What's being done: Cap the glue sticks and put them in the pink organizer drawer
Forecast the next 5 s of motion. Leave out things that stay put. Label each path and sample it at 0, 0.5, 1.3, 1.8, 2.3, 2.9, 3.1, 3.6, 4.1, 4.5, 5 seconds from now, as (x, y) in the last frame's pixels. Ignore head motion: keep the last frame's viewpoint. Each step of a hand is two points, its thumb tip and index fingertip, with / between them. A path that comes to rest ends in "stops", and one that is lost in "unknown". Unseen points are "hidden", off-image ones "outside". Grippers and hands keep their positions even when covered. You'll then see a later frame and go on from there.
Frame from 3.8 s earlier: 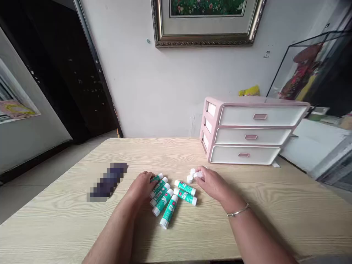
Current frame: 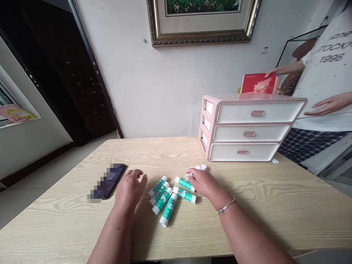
green and white glue stick: (158, 186) (160, 184) (155, 177) (161, 177) (165, 179) (164, 181) (164, 181) (158, 179) (152, 178) (148, 176) (137, 180)
white glue stick cap: hidden (188, 176) (183, 173) (178, 168) (172, 171) (168, 176) (168, 176) (161, 174) (156, 172) (152, 171) (140, 175)
left hand: (147, 177)/(144, 175) (162, 182)/(160, 183) (159, 179)/(158, 177) (168, 179)/(168, 177) (166, 184)/(170, 181) (166, 186)/(173, 183) (168, 184)/(171, 185) (157, 169)/(154, 184) (153, 171)/(153, 184) (155, 172)/(149, 181) (139, 180)/(135, 180)
right hand: (189, 176)/(185, 175) (187, 178)/(186, 176) (183, 173)/(183, 172) (181, 169)/(180, 167) (176, 173)/(174, 169) (171, 179)/(169, 173) (170, 180)/(168, 173) (182, 173)/(178, 170) (183, 171)/(179, 172) (188, 167)/(184, 169) (190, 165)/(186, 168)

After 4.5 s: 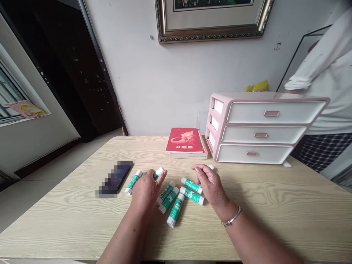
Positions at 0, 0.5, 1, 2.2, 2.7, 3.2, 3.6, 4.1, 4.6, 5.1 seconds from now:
green and white glue stick: (156, 176) (144, 179) (140, 179) (147, 182) stops
green and white glue stick: (166, 193) (166, 193) (166, 193) (167, 189) (164, 183) (165, 178) (165, 178) (166, 179) stops
white glue stick cap: (160, 171) (147, 174) (142, 175) (150, 175) stops
left hand: (162, 171)/(155, 180) (145, 179)/(141, 178) (140, 180)/(135, 178) (170, 188)/(168, 189) (169, 182)/(167, 181) (171, 176)/(169, 177) (172, 177)/(170, 178) (173, 181)/(171, 177) (173, 181)/(171, 179) (174, 183)/(173, 181)
right hand: (196, 167)/(192, 170) (199, 166)/(194, 168) (195, 168)/(193, 172) (188, 181)/(189, 181) (188, 181)/(188, 180) (189, 181)/(188, 179) (190, 193)/(188, 190) (192, 196)/(193, 197) (191, 195)/(193, 196) (204, 173)/(204, 173)

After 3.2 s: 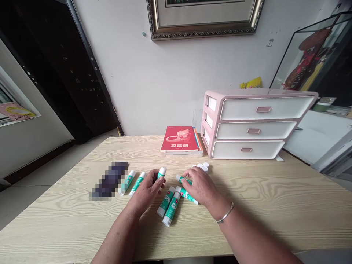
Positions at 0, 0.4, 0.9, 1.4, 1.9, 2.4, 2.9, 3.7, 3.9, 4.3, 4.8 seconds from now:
green and white glue stick: (159, 177) (159, 177) (161, 178) (161, 179) (162, 180) (163, 182) (165, 182) (159, 181) hidden hidden hidden
white glue stick cap: hidden hidden hidden hidden (199, 171) (196, 171) (177, 174) (165, 177) hidden hidden hidden
left hand: (165, 175)/(165, 176) (166, 176)/(165, 176) (167, 180)/(166, 176) (168, 180)/(166, 178) (168, 182)/(168, 180) (169, 183)/(170, 180) (171, 187)/(173, 184) (168, 175)/(163, 188) (155, 170)/(152, 185) (148, 171)/(146, 186) (147, 171)/(147, 189)
right hand: (185, 179)/(184, 177) (185, 191)/(184, 188) (187, 194)/(189, 194) (186, 193)/(189, 194) (200, 171)/(200, 170) (195, 173)/(193, 169) (179, 175)/(178, 169) (173, 186)/(171, 171) (183, 175)/(180, 169) (190, 166)/(187, 166) (190, 165)/(186, 167)

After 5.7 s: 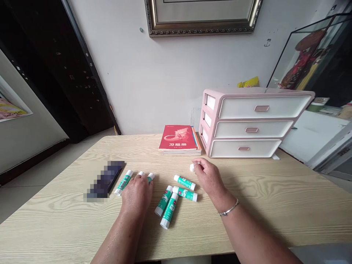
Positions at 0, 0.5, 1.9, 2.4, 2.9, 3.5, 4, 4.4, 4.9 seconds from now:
green and white glue stick: (149, 180) (140, 183) stops
green and white glue stick: (164, 200) (164, 200) (166, 182) (165, 182) (165, 184) (157, 183) (152, 181) (151, 183) (144, 187)
green and white glue stick: (169, 210) (169, 210) (169, 210) (169, 210) (169, 210) (169, 210) (202, 227) (190, 194) (171, 174)
white glue stick cap: hidden (193, 167) (176, 173) (174, 175) (171, 179) (162, 178) (156, 177) (154, 179) (150, 177)
left hand: (150, 180)/(146, 182) (164, 181)/(163, 186) (170, 184)/(172, 182) (171, 183)/(173, 179) (171, 184)/(173, 186) (157, 174)/(151, 188) (160, 178)/(149, 187) (158, 182)/(157, 183) (178, 175)/(177, 168)
right hand: (196, 162)/(193, 161) (194, 167)/(192, 163) (179, 173)/(175, 169) (178, 176)/(175, 170) (173, 182)/(169, 176) (189, 199)/(181, 187) (203, 234)/(194, 226) (189, 197)/(183, 189) (176, 181)/(172, 174)

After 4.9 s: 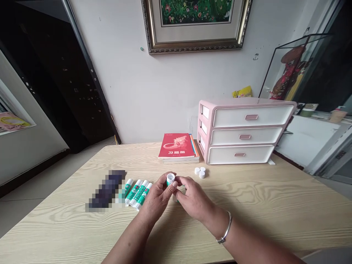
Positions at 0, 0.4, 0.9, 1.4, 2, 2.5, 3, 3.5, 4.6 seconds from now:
green and white glue stick: (171, 181) (160, 177) (159, 176) (160, 180) (163, 185) (174, 187) (171, 190) hidden (150, 195)
green and white glue stick: (181, 199) (180, 199) (184, 190) (186, 192) stops
white glue stick cap: hidden hidden hidden hidden (196, 169) (182, 181) (176, 188) hidden (156, 185)
left hand: (177, 182)/(176, 176) (162, 170)/(163, 168) (160, 174)/(157, 175) (158, 180)/(159, 175) (168, 183)/(169, 174) (178, 190)/(181, 191) (178, 189)/(178, 196) (160, 180)/(157, 195) (178, 194)/(180, 187)
right hand: (175, 188)/(172, 182) (179, 200)/(180, 200) (180, 192)/(180, 191) (195, 175)/(193, 171) (198, 169)/(198, 166) (184, 182)/(182, 177) (175, 195)/(173, 183) (197, 168)/(196, 168) (200, 170)/(198, 167)

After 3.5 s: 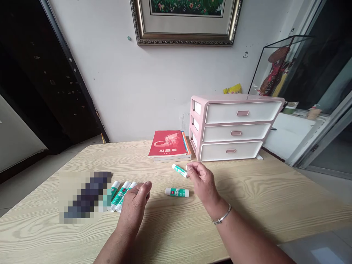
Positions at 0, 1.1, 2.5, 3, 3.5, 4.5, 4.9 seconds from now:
green and white glue stick: (177, 192) (177, 192) (166, 188) (167, 191) (157, 195) (155, 192) (152, 193)
green and white glue stick: (180, 171) (180, 171) (180, 171) (180, 171) (180, 171) (179, 172) (175, 181)
white glue stick cap: hidden (190, 167) (175, 177) (171, 183) (166, 185) (158, 187) (151, 185)
left hand: (149, 181)/(145, 198) (169, 194)/(171, 186) (166, 194)/(169, 184) (167, 194)/(171, 188) (166, 185)/(162, 201) (157, 192)/(155, 191) (167, 192)/(168, 199)
right hand: (189, 167)/(187, 166) (192, 168)/(190, 164) (177, 176)/(173, 170) (174, 182)/(170, 175) (164, 200)/(160, 184) (182, 177)/(179, 170) (177, 186)/(178, 184)

